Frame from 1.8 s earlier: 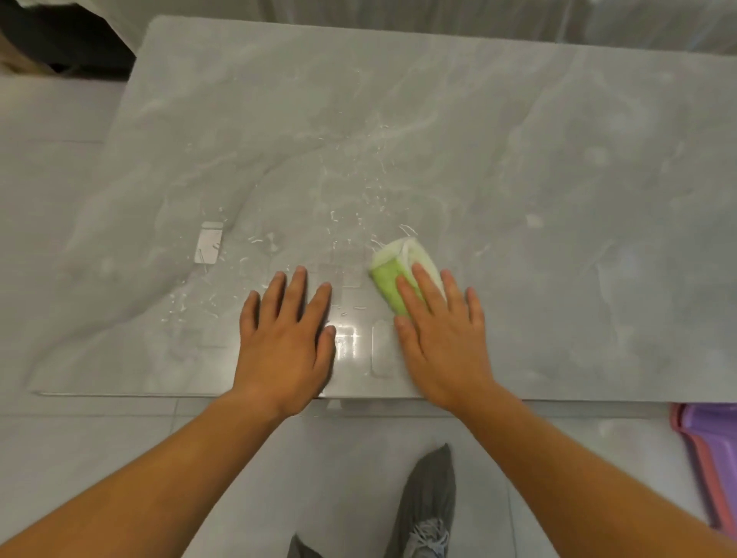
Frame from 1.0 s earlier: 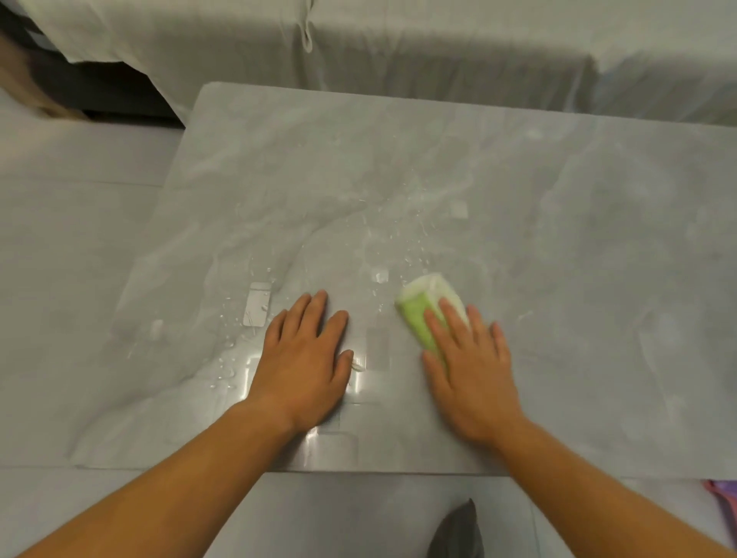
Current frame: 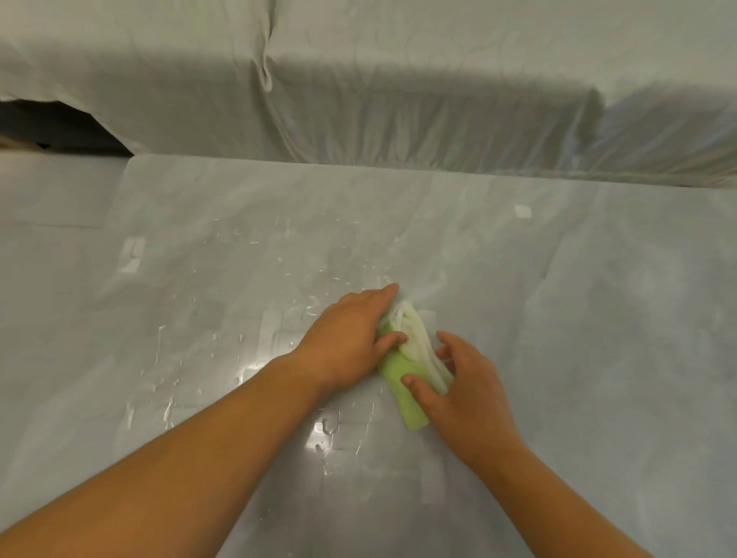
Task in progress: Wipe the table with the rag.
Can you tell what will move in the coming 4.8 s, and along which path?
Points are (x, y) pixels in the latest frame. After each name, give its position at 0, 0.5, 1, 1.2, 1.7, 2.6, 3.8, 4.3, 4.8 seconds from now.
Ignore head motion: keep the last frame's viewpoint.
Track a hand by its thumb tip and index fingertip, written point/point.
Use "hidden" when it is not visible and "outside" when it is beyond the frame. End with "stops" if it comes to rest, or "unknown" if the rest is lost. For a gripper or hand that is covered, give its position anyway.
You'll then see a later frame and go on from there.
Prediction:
green folded rag: (413, 364) (420, 336) (416, 283) (378, 285) (369, 249) (333, 293) (332, 509) outside outside
left hand: (403, 331)/(397, 282) (381, 309)/(388, 298) (322, 306)/(308, 265) (312, 284)/(299, 250) (294, 263)/(289, 233) (253, 316)/(258, 293) (233, 530)/(235, 468) outside/(155, 513) outside/(150, 512)
right hand: (407, 376)/(436, 333) (419, 365)/(422, 338) (393, 303)/(395, 266) (362, 317)/(358, 277) (355, 280)/(345, 246) (326, 323)/(314, 287) outside/(307, 495) outside outside/(215, 543)

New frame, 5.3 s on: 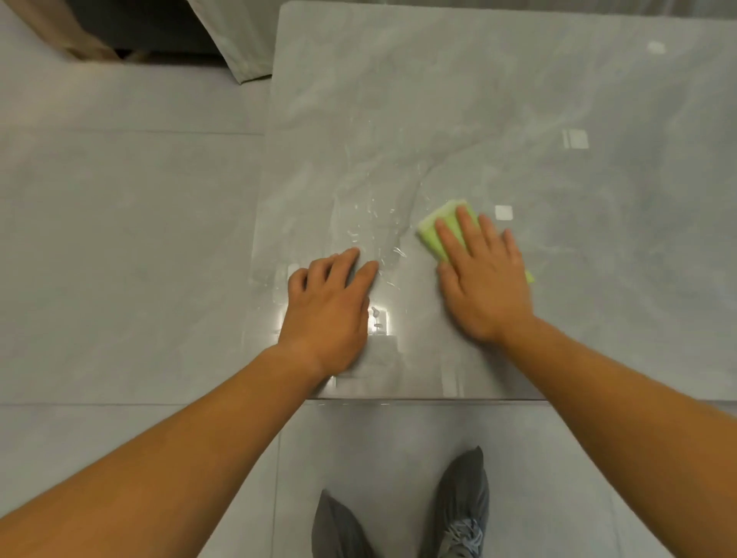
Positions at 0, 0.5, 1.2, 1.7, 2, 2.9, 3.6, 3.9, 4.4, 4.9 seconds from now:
green folded rag: (463, 242) (500, 161) (462, 130) (452, 51) (406, 51) (364, 49) (415, 128) (443, 116) (451, 209) (371, 316)
left hand: (362, 297)/(371, 261) (385, 218)/(382, 188) (397, 138)/(380, 115) (387, 108)/(368, 79) (384, 111)/(366, 79) (358, 139)/(354, 120) (373, 170)/(368, 148) (378, 205)/(372, 187) (360, 219)/(369, 181) (306, 321)/(313, 285)
right hand: (444, 263)/(441, 224) (475, 176)/(481, 147) (456, 155)/(440, 130) (442, 66)/(433, 49) (397, 70)/(387, 51) (365, 69)/(346, 54) (407, 160)/(394, 129) (425, 132)/(424, 106) (431, 241)/(426, 203) (356, 353)/(345, 307)

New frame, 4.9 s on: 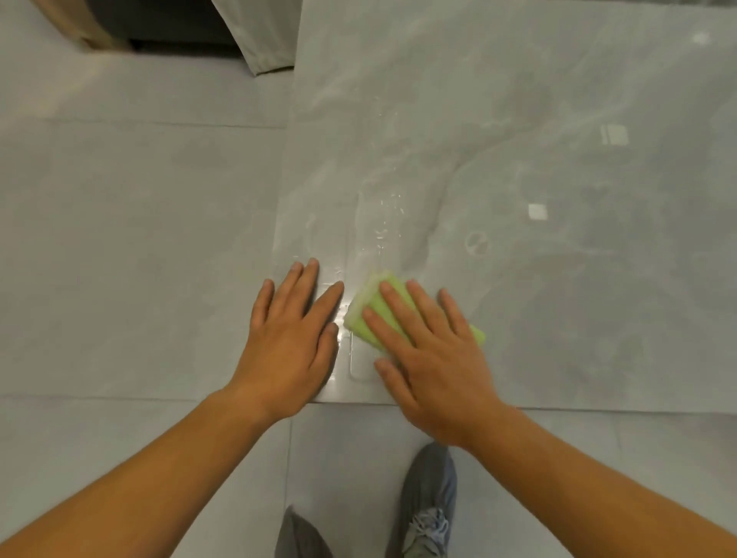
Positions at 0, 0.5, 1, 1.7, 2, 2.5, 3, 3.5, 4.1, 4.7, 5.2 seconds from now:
green folded rag: (398, 316) (380, 337) (400, 227) (396, 51) (392, 19) outside (365, 101) (389, 198) (343, 102) (368, 244) (371, 290)
left hand: (331, 320)/(336, 282) (319, 319)/(335, 275) (321, 266)/(330, 245) (356, 103)/(342, 66) (353, 105)/(333, 72) (350, 108)/(332, 70) (339, 179)/(322, 152) (344, 227)/(330, 190) (338, 224)/(328, 195) (327, 311)/(315, 276) (318, 334)/(311, 293)
right hand: (382, 354)/(371, 306) (366, 376)/(353, 328) (388, 258)/(378, 220) (381, 71)/(378, 48) (377, 32)/(370, 18) (322, 5)/outside (365, 133)/(341, 107) (387, 233)/(362, 201) (343, 125)/(323, 106) (361, 277)/(344, 238) (364, 326)/(346, 285)

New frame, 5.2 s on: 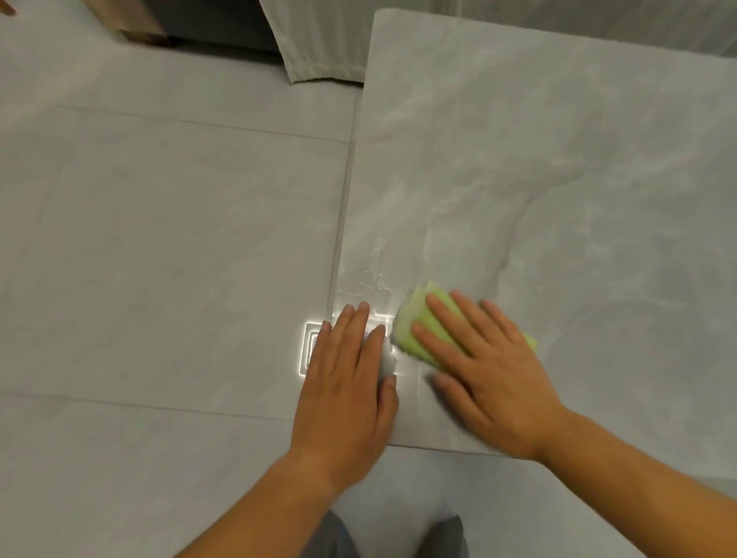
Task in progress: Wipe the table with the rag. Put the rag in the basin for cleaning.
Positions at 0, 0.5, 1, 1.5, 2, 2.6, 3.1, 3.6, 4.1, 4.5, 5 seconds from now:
green folded rag: (446, 329) (395, 240) (460, 364) (539, 383) (555, 411) outside outside outside outside outside outside
left hand: (387, 371)/(379, 325) (356, 346)/(324, 299) (357, 351)/(336, 312) (489, 359)/(476, 323) (553, 368)/(523, 357) outside outside outside outside outside outside
right hand: (437, 367)/(418, 320) (385, 273)/(369, 235) (433, 396)/(431, 340) (562, 393)/(551, 340) (546, 429)/(569, 385) outside outside outside outside outside outside

